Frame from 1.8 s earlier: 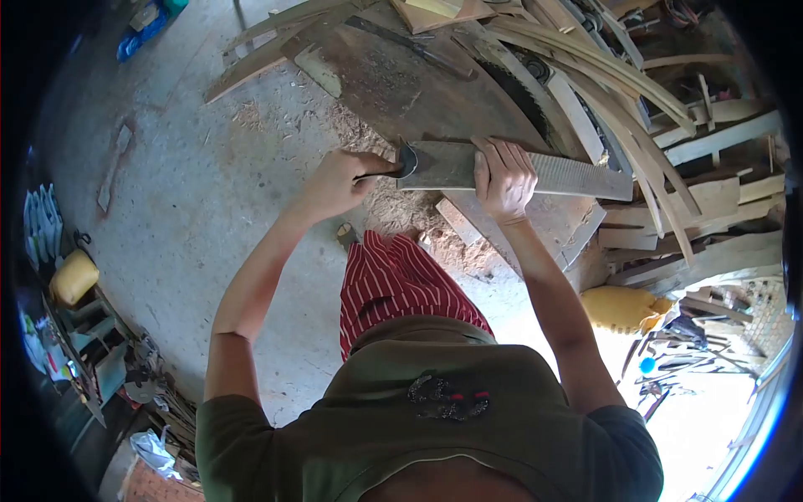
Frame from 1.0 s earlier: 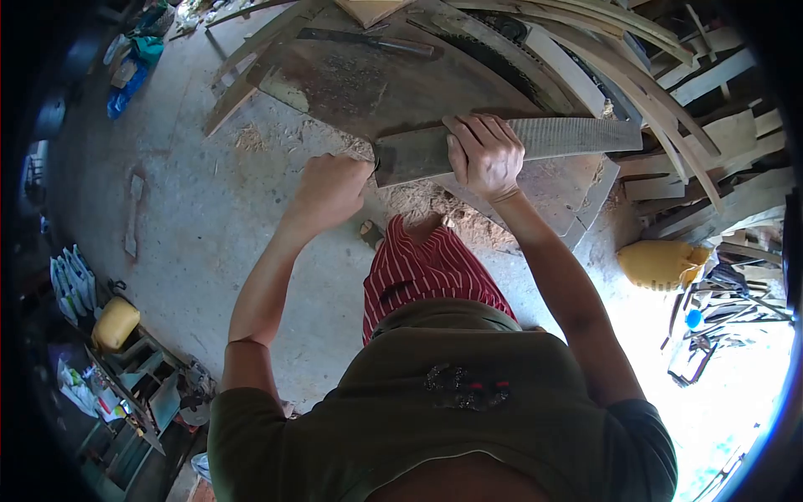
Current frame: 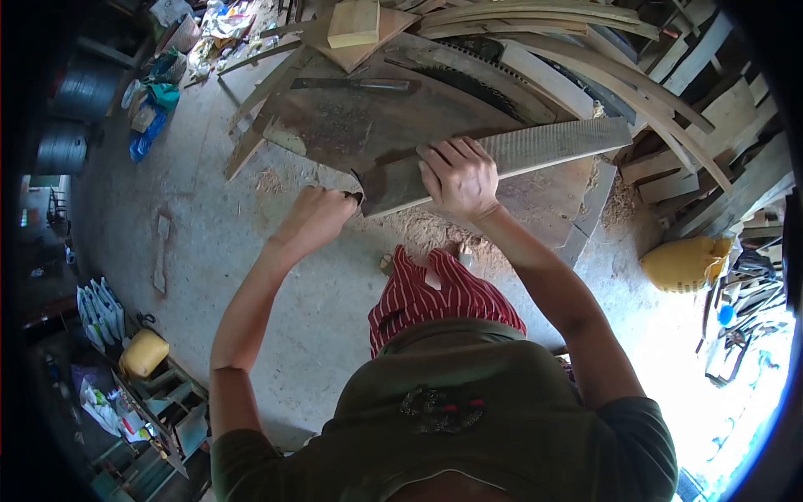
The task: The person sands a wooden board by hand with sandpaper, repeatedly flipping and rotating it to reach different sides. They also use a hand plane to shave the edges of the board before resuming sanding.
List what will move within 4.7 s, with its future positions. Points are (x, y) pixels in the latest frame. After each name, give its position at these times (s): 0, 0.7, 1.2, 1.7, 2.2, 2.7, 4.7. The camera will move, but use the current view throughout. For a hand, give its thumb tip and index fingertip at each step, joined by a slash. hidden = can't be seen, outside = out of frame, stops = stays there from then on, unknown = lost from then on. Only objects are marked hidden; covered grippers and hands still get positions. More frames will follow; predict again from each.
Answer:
curved wooden board: (504, 153) (502, 155) (490, 162) (486, 164) (478, 166) (478, 167) (497, 157)
dark folded sandpaper: (358, 191) (360, 192) (360, 189) (359, 189) (364, 189) (363, 189) (362, 216)
left hand: (335, 211)/(337, 211) (339, 212)/(342, 211) (341, 222)/(342, 221) (333, 221)/(335, 219) (345, 223)/(346, 221) (347, 223)/(349, 220) (393, 222)/(377, 183)
right hand: (428, 162)/(428, 149) (428, 164)/(427, 151) (423, 166)/(421, 152) (421, 162)/(418, 150) (420, 161)/(416, 150) (419, 161)/(416, 148) (388, 224)/(374, 195)

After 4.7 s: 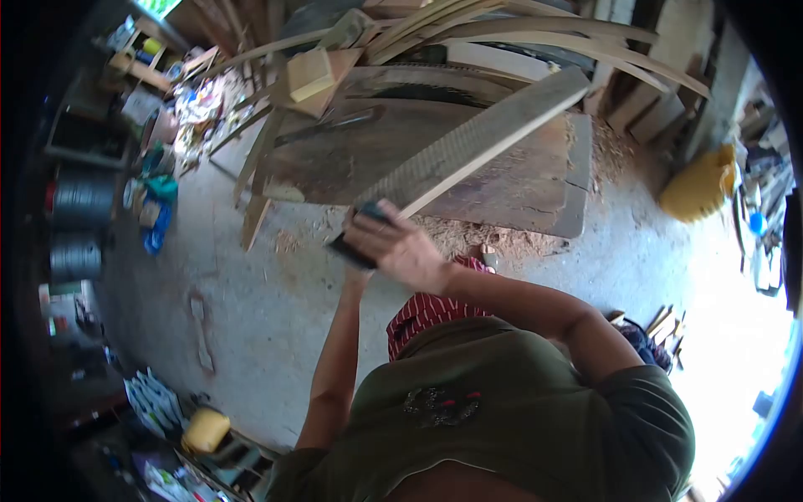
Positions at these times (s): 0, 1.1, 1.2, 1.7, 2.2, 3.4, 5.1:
curved wooden board: (467, 147) (468, 151) (452, 163) (484, 138) (444, 172) (472, 150) (440, 175)
dark folded sandpaper: (358, 238) (420, 174) (380, 218) (436, 163) (470, 143) (557, 96) (480, 139)
left hand: (393, 238)/(368, 207) (360, 258)/(327, 223) (360, 259)/(324, 221) (415, 223)/(390, 171) (427, 204)/(400, 161) (426, 205)/(400, 161) (363, 252)/(329, 230)
right hand: (383, 238)/(362, 216) (446, 175)/(438, 151) (422, 208)/(411, 182) (469, 167)/(449, 145) (490, 153)/(473, 125) (543, 118)/(539, 92) (479, 159)/(464, 136)

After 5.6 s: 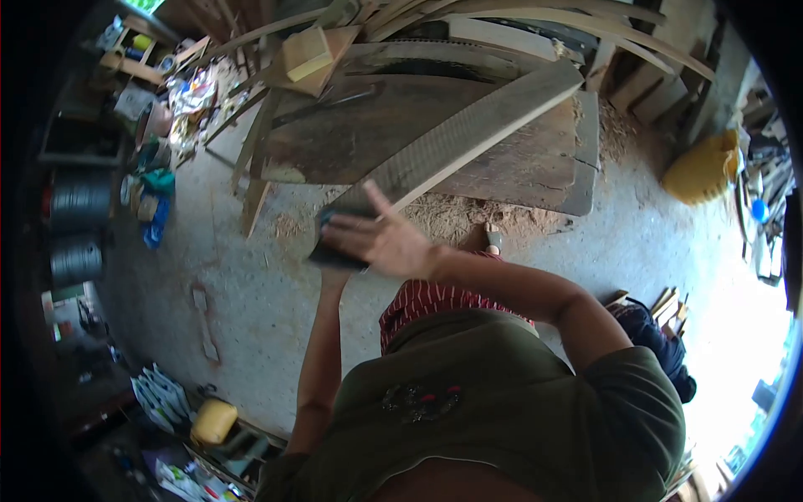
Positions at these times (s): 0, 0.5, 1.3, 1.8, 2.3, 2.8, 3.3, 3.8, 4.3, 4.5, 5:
curved wooden board: (452, 142) (464, 136) (521, 108) (579, 134) (588, 128) (580, 123) (579, 118) (575, 117) stops
dark folded sandpaper: (339, 241) (421, 162) (597, 73) (643, 137) (649, 132) (642, 129) (644, 123) (621, 127) (645, 105) (637, 101) (628, 101)
left hand: (369, 230)/(338, 208) (367, 231)/(333, 209) (512, 127)/(494, 74) (578, 156)/(583, 112) (585, 149)/(592, 107) (578, 145)/(582, 101) (579, 138)/(581, 96) (576, 138)/(578, 95) (574, 135)/(574, 89) (572, 130)/(574, 85) (576, 136)/(576, 90)
right hand: (362, 248)/(333, 228) (442, 169)/(419, 141) (590, 74)/(588, 88) (645, 135)/(639, 130) (651, 135)/(641, 128) (644, 129)/(635, 123) (646, 124)/(637, 116) (625, 128)/(613, 125) (649, 109)/(637, 99) (642, 104)/(632, 98) (630, 103)/(621, 95)

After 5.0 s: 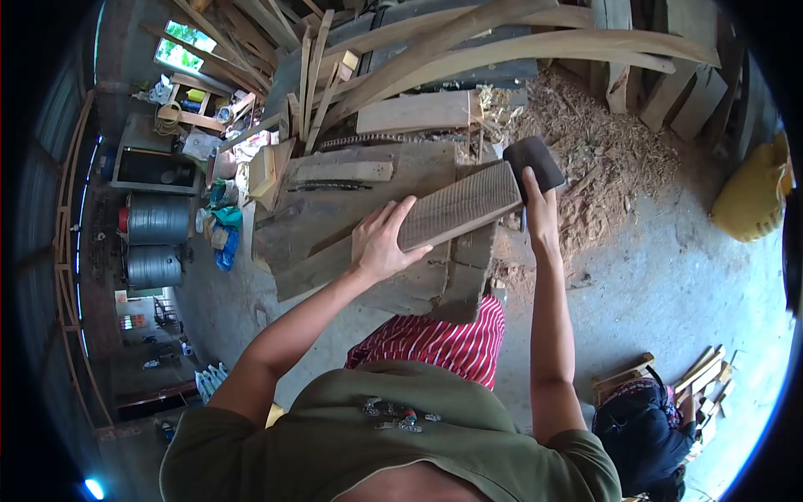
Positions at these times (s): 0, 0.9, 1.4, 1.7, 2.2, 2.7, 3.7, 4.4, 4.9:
curved wooden board: (409, 226) (400, 230) (369, 248) (343, 261) (400, 234) (413, 243) (363, 254) (356, 260) (336, 268)
dark folded sandpaper: (534, 166) (505, 176) (484, 175) (431, 193) (541, 138) (549, 118) (412, 194) (381, 194) (431, 155)
left hand: (425, 247)/(412, 195) (422, 247)/(409, 196) (413, 259)/(387, 197) (295, 311)/(263, 267) (305, 299)/(292, 272) (305, 311)/(303, 297) (296, 300)/(322, 294) (293, 304)/(316, 294) (292, 303)/(270, 297)
right hand: (528, 172)/(529, 157) (513, 185)/(515, 156) (472, 183)/(472, 156) (423, 201)/(418, 178) (521, 156)/(537, 145) (539, 119)/(541, 117) (406, 206)/(408, 178) (378, 216)/(384, 190) (430, 182)/(428, 154)

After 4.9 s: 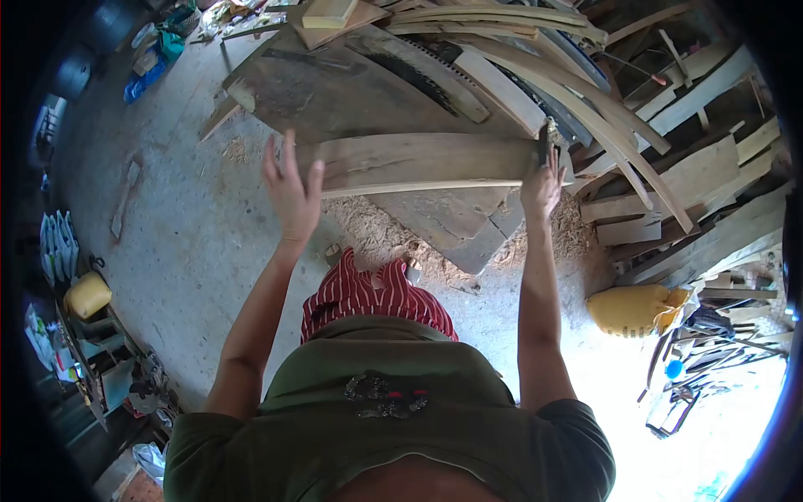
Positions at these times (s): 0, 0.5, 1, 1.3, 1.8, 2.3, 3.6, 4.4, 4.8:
curved wooden board: (427, 159) (454, 159) (458, 161) (459, 160) (462, 161) (462, 162) (426, 169) (409, 162) (438, 159)
dark folded sandpaper: (546, 144) (555, 153) (564, 166) (569, 145) (566, 145) (568, 144) (397, 195) (266, 173) (325, 173)
left hand: (324, 160)/(288, 135) (461, 185)/(449, 130) (461, 184)/(449, 130) (461, 185)/(452, 131) (463, 185)/(456, 131) (462, 186)/(453, 134) (286, 235)/(236, 195) (281, 187)/(270, 167) (357, 183)/(334, 157)
right hand: (529, 158)/(540, 141) (544, 163)/(552, 142) (556, 175)/(564, 158) (564, 154)/(568, 142) (565, 153)/(570, 138) (567, 160)/(571, 143) (404, 203)/(384, 183) (511, 180)/(516, 166) (565, 166)/(573, 154)

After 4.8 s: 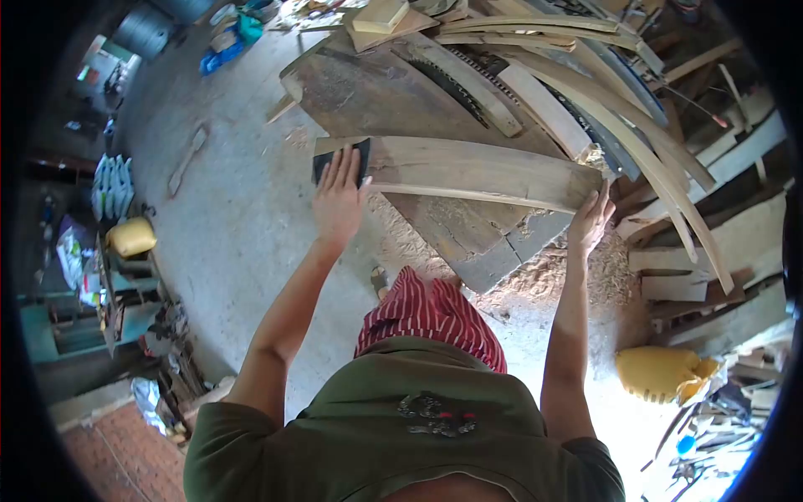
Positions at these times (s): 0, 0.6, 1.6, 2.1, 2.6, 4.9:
dark folded sandpaper: (341, 163) (563, 185) (493, 174) (488, 164) (403, 178) (496, 145)
left hand: (369, 177)/(352, 150) (563, 196)/(558, 209) (336, 146)/(321, 134) (325, 145)/(330, 143) (320, 147)/(325, 142) (293, 153)/(326, 142)
right hand: (595, 192)/(607, 181) (603, 199)/(614, 184) (511, 195)/(502, 169) (539, 186)/(532, 160) (421, 200)/(418, 168) (526, 173)/(522, 148)

